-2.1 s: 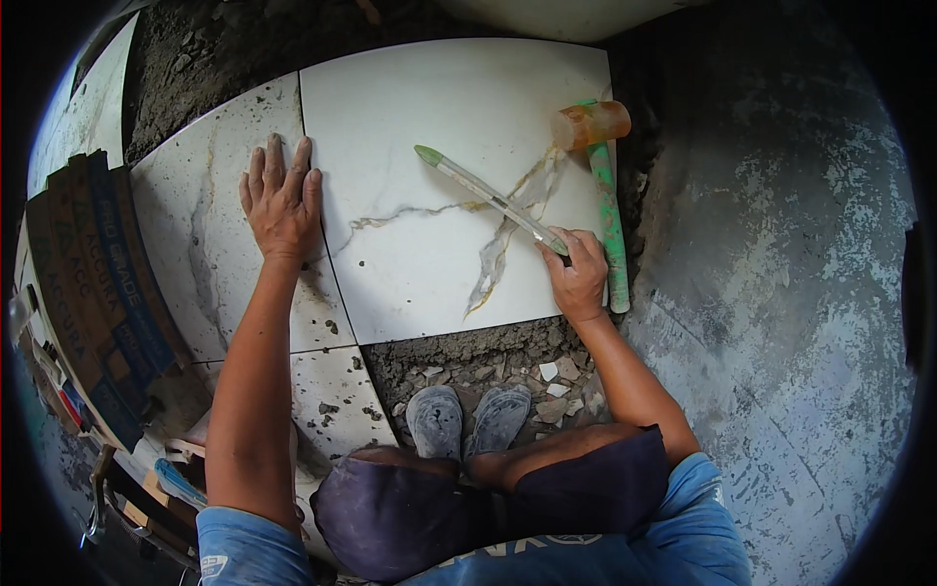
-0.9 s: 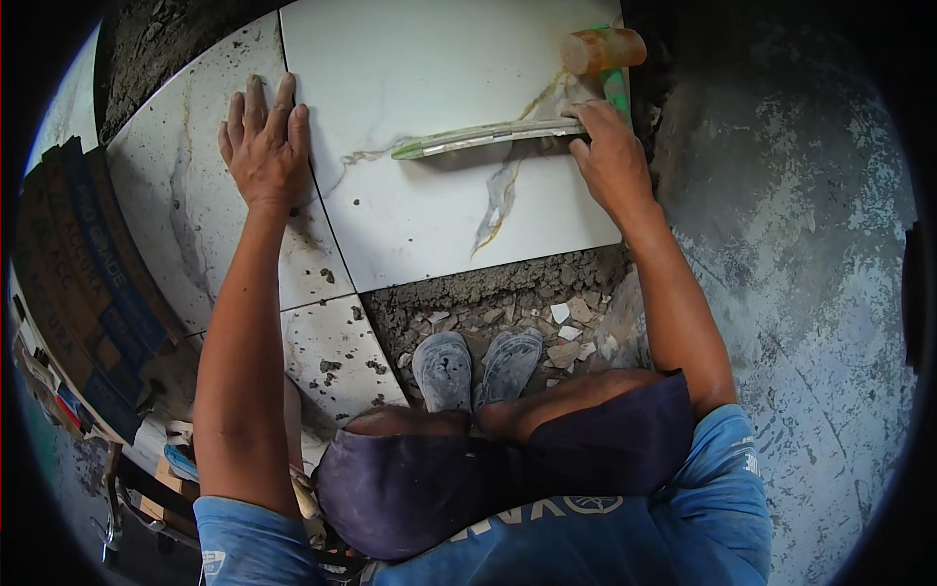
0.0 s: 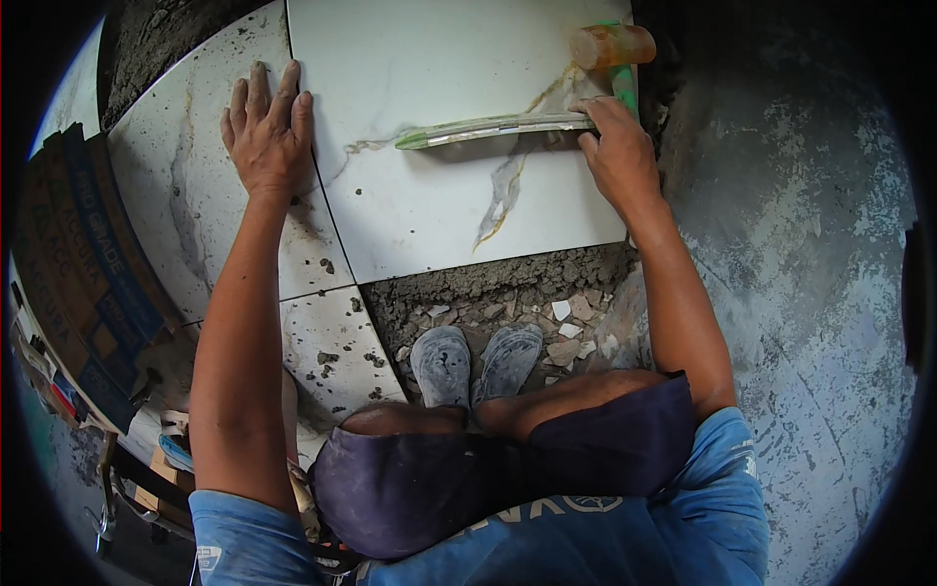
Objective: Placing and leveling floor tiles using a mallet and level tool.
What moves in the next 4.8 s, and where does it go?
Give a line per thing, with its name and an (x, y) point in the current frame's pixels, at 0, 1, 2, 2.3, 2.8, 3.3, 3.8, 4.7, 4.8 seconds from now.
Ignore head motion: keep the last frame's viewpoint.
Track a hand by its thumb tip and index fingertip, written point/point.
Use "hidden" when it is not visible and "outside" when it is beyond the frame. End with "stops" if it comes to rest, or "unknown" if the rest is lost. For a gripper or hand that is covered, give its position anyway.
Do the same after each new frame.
small spirit level with green ends: (495, 126) (491, 119) (379, 111) (262, 194) (247, 193) stops
orange rubber mallet with green handle: (624, 85) (624, 85) (624, 85) (624, 85) (632, 91) (617, 140) (615, 113) (499, 221) (503, 215)
right hand: (583, 136)/(582, 107) (581, 135)/(577, 107) (486, 117)/(478, 93) (338, 159)/(338, 144) (620, 134)/(644, 123) (600, 157)/(616, 161) (600, 134)/(615, 138) (500, 241)/(514, 249) (498, 241)/(509, 246)

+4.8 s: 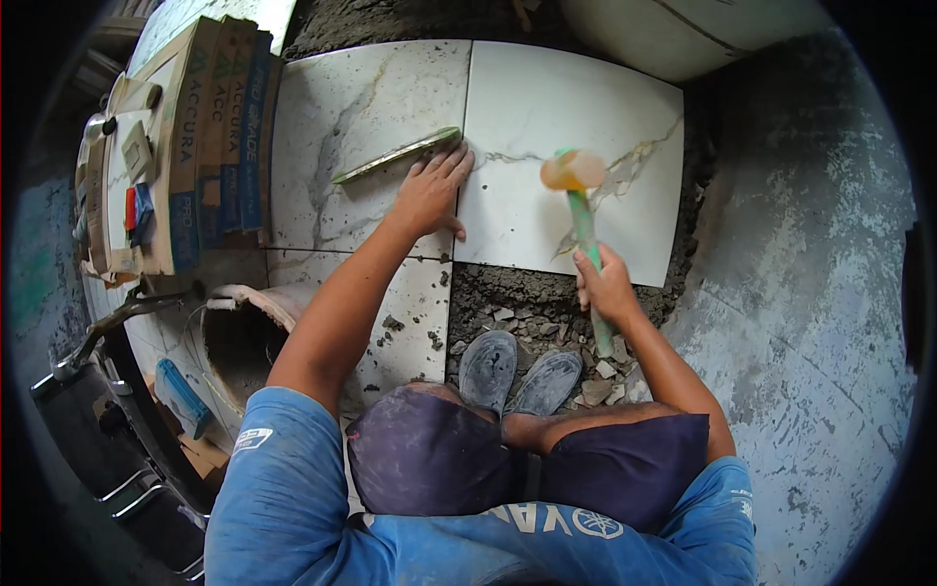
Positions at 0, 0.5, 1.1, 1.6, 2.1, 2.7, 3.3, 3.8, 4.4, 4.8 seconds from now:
small spirit level with green ends: (397, 155) (397, 155) (397, 155) (397, 155) (397, 155) (392, 164) (637, 76) (563, 143) (587, 159) (574, 120)
orange rubber mallet with green handle: (584, 227) (619, 208) (658, 218) (672, 208) (647, 152) (535, 255) stops
left hand: (457, 236)/(470, 152) (468, 244)/(476, 169) (554, 135)/(497, 88) (562, 134)/(499, 84) (429, 213)/(398, 202) (342, 211)/(310, 227) (342, 205)/(311, 223) unknown
right hand: (574, 253)/(578, 266) (609, 230)/(611, 248) (640, 232)/(630, 250) (661, 227)/(650, 243) (655, 179)/(675, 178) (446, 163)/(430, 141) (643, 114)/(647, 111) (587, 178)/(592, 167) (651, 155)/(672, 137) (588, 145)/(588, 127)

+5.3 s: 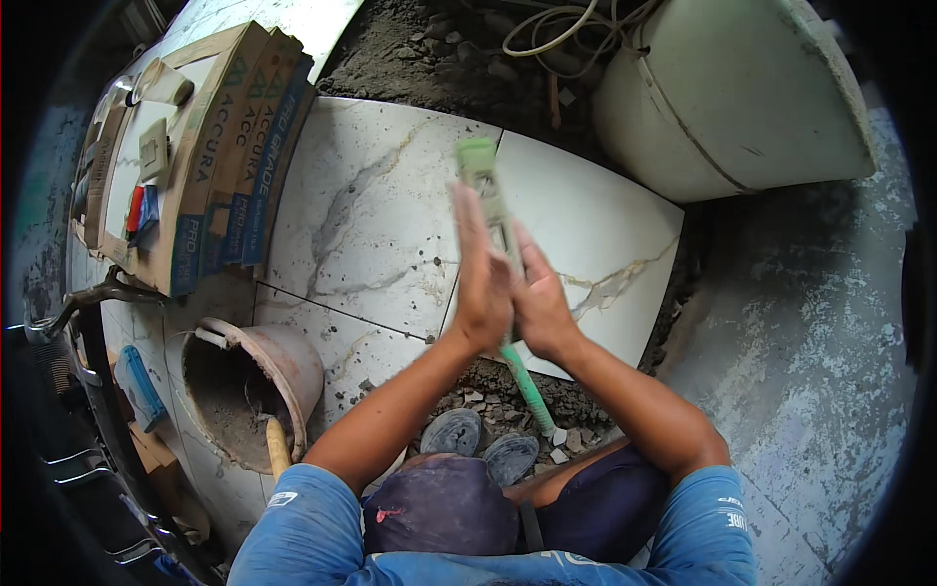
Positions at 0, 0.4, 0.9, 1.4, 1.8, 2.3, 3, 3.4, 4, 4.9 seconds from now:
small spirit level with green ends: (492, 223) (474, 242) (639, 225) (551, 249) (672, 227) (694, 240) (584, 259) (593, 267) stops
left hand: (499, 261)/(453, 189) (403, 196)/(425, 174) (524, 306)/(512, 276) (450, 252)/(428, 228) (603, 317)/(607, 275) (523, 193)/(511, 148) (482, 221)/(477, 176) unknown
right hand: (495, 266)/(502, 224) (473, 281)/(493, 231) (639, 253)/(652, 231) (554, 280)/(564, 257) (659, 250)/(675, 234) (674, 265)/(689, 251) (591, 292)/(597, 267) (633, 277)/(648, 252) (679, 278)/(684, 273) (676, 270)/(684, 264)

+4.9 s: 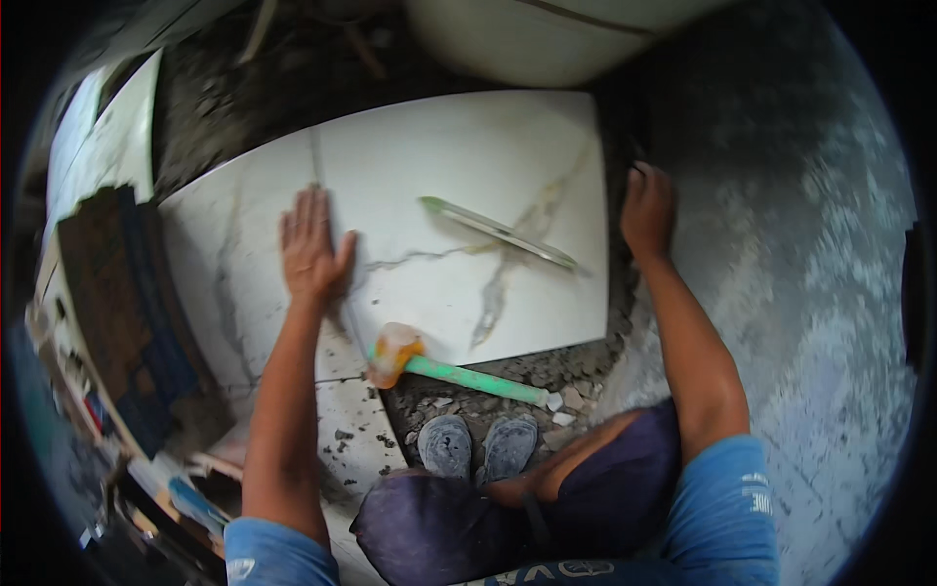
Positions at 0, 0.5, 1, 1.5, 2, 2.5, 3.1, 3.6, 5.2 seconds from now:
small spirit level with green ends: (499, 233) (394, 219) (253, 344) (282, 423) (282, 423) (282, 423) (282, 423) hidden hidden
left hand: (354, 232)/(324, 190) (346, 225)/(337, 215) (391, 409)/(395, 406) (380, 551)/(384, 554) outside outside unknown
right hand: (632, 180)/(640, 168) (448, 225)/(448, 202) (309, 321)/(300, 296) (324, 179)/(308, 147) (566, 412)/(588, 362) unknown

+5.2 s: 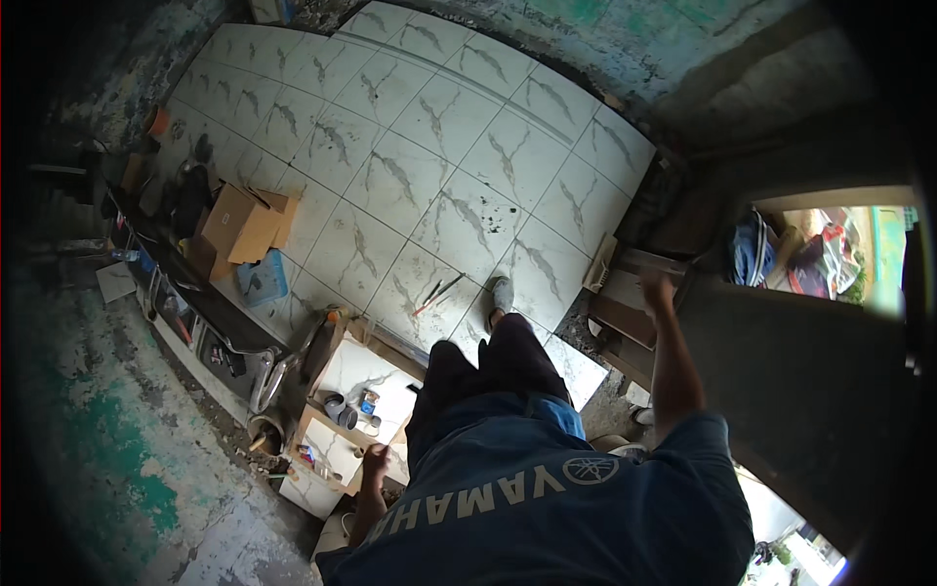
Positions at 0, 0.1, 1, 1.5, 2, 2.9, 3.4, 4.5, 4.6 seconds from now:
long metal straightedge: (451, 76) (451, 76) (451, 76) (448, 92) (418, 90) (267, 211) (319, 474) (411, 439) (406, 439)
left hand: (389, 447)/(386, 446) (408, 437)/(400, 433) (426, 201)/(415, 184) (408, 167)/(404, 167) (424, 143)/(418, 147) (289, 378)/(261, 394) (387, 546)/(380, 553) (501, 434)/(501, 438) (499, 433)/(498, 437)
right hand: (639, 278)/(641, 284) (627, 162)/(633, 158) (526, 140)/(536, 127) (518, 139)/(521, 138) (550, 229)/(550, 224) (362, 367)/(345, 351) (375, 546)/(354, 538) (423, 464)/(420, 457) (418, 465)/(414, 458)

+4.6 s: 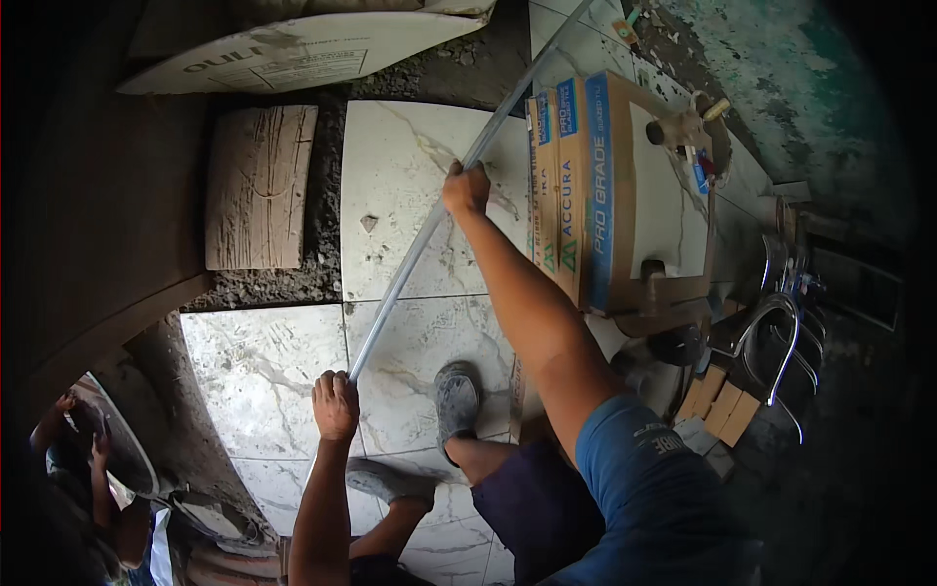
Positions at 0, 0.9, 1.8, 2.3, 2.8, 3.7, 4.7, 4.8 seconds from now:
long metal straightedge: (468, 166) (381, 153) (375, 163) (371, 177) (374, 185) (451, 223) (460, 231) (459, 228)
left hand: (348, 388)/(339, 374) (281, 308)/(276, 306) (286, 313)/(281, 312) (296, 304)/(289, 300) (297, 311)/(296, 305) (283, 353)/(250, 333) (349, 382)/(330, 346) (373, 394)/(363, 352)
right hand: (450, 164)/(463, 172) (392, 221)/(430, 193) (422, 147)/(451, 118) (351, 432)/(317, 407) (357, 323)/(348, 285) (416, 285)/(425, 250) stops

